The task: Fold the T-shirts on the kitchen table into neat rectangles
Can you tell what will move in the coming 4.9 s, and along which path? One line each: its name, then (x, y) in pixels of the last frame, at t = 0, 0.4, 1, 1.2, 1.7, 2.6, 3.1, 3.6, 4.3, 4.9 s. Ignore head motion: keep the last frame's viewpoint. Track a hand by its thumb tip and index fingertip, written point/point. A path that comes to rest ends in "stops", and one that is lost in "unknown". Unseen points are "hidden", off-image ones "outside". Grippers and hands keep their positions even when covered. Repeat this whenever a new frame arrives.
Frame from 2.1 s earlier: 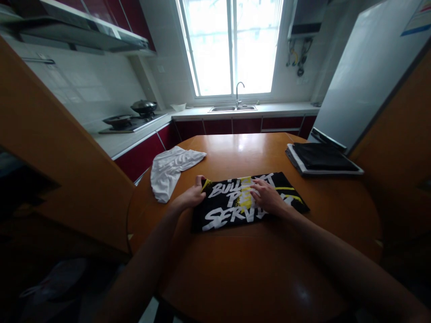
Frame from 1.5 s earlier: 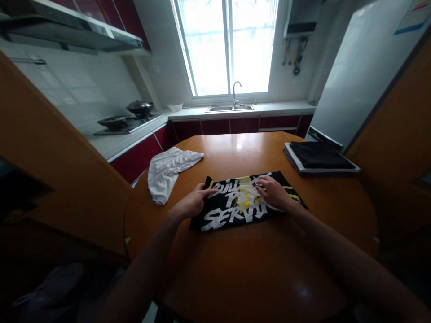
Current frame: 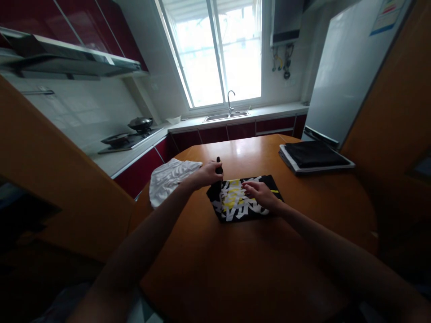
black printed T-shirt: (240, 199) (248, 203) (258, 195) (260, 195) (261, 196) (261, 196) (259, 197) (256, 197) stops
left hand: (223, 177)/(225, 167) (257, 190)/(257, 173) (244, 185)/(247, 177) (250, 193)/(253, 182) unknown
right hand: (245, 185)/(241, 186) (255, 179)/(255, 187) (264, 177)/(263, 171) (270, 181)/(269, 176) (270, 184)/(272, 183) (272, 177)/(270, 173) (262, 181)/(264, 173) (260, 181)/(261, 173) (258, 188)/(259, 178) unknown

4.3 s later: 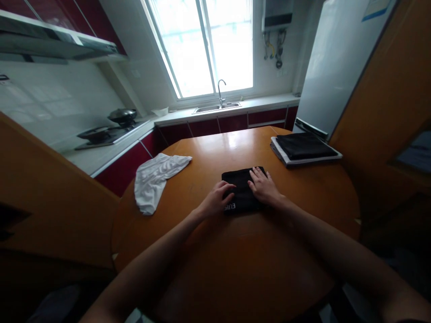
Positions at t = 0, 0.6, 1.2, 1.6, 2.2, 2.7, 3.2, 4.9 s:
black printed T-shirt: (243, 190) (244, 190) (244, 191) (246, 192) (251, 190) (249, 183) (248, 181) (308, 128)
left hand: (235, 195)/(237, 188) (225, 211)/(235, 205) (229, 208)/(233, 198) (242, 185)/(239, 175) (243, 184)/(242, 174) (261, 204)/(261, 189) (260, 202)/(261, 188) (286, 132)/(281, 125)

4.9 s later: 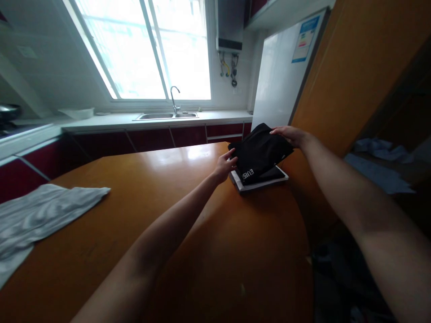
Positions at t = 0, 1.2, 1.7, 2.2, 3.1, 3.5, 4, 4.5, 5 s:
black printed T-shirt: (260, 153) (256, 166) (254, 169) (254, 164) (255, 172) stops
white T-shirt: (34, 215) (34, 215) (34, 215) (34, 215) (34, 215) (34, 215) (34, 215) (61, 230) (98, 218)
left hand: (239, 157)/(235, 148) (235, 157)/(235, 152) (248, 159)/(243, 153) (264, 185)/(262, 173) (184, 206)/(183, 192) (158, 231)/(160, 215) (161, 238)/(164, 221) (79, 232)/(77, 220) (122, 230)/(120, 221)
right hand: (271, 134)/(270, 133) (267, 153)/(267, 154) (254, 153)/(254, 150) (264, 161)/(266, 156) (221, 182)/(222, 171) (168, 222)/(173, 206) (171, 233)/(175, 217) stops

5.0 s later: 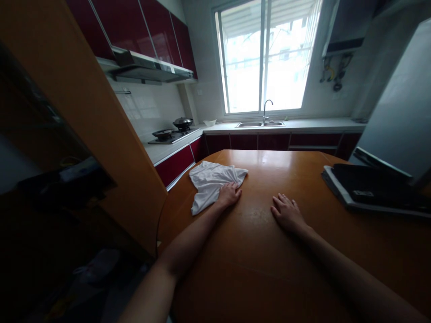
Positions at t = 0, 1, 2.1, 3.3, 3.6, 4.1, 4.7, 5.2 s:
white T-shirt: (213, 182) (255, 200) (259, 213) (263, 179) (264, 180) (264, 181) (270, 193) (270, 209)
left hand: (241, 191)/(239, 185) (239, 184)/(239, 188) (238, 191)/(238, 185) (240, 191)/(237, 191) (241, 177)/(240, 175) (239, 176)/(239, 175) (224, 213)/(228, 216) (243, 218)/(241, 214)
right hand: (272, 207)/(273, 198) (280, 196)/(281, 204) (277, 187)/(273, 180) (295, 196)/(295, 195) (291, 183)/(290, 181) (291, 180)/(288, 179) (328, 233)/(325, 237) (302, 227)/(304, 225)

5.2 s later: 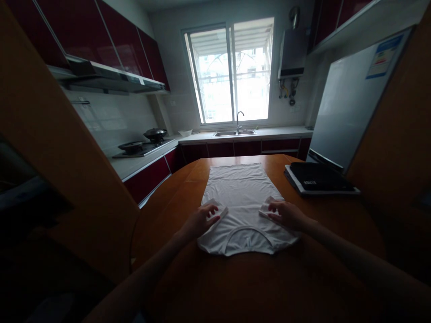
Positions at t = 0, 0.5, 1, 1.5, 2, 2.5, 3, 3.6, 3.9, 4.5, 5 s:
white T-shirt: (242, 205) (243, 205) (243, 206) (243, 207) (245, 222) stops
left hand: (220, 219)/(219, 215) (202, 202)/(201, 195) (172, 218)/(167, 210) (224, 232)/(227, 216) (218, 209)/(220, 198) (218, 174)/(218, 172) (221, 172)/(219, 169) (233, 174)/(234, 169) (238, 174)/(240, 170) (219, 173)/(218, 171) (223, 178)/(222, 174)
right hand: (270, 217)/(271, 216) (288, 200)/(286, 195) (319, 210)/(317, 207) (271, 237)/(264, 218) (269, 206)/(267, 198) (263, 174)/(261, 170) (261, 169)/(262, 167) (247, 172)/(247, 168) (245, 172)/(246, 168) (260, 170)/(264, 167) (256, 176)/(259, 172)

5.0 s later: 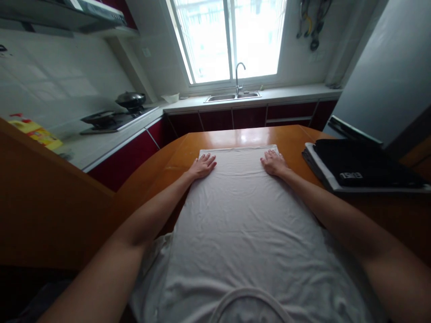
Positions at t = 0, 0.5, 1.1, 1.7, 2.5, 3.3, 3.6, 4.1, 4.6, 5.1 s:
white T-shirt: (244, 215) (244, 215) (239, 229) (247, 240) (246, 239) (249, 239) (250, 236) (255, 232) (253, 266) (253, 245)
left hand: (216, 162)/(215, 156) (218, 170)/(218, 162) (216, 201)/(216, 183) (231, 280)/(237, 246) (154, 247)/(154, 242) (164, 272)/(170, 243) (141, 262)/(144, 240) (123, 273)/(118, 276) (143, 273)/(141, 258) (172, 228)/(176, 223)
right hand: (262, 159)/(265, 153) (267, 161)/(268, 155) (260, 195)/(259, 180) (272, 284)/(260, 249) (188, 285)/(186, 268) outside/(143, 308) outside/(156, 290) outside/(161, 289) (179, 266)/(177, 244) (196, 259)/(190, 233)

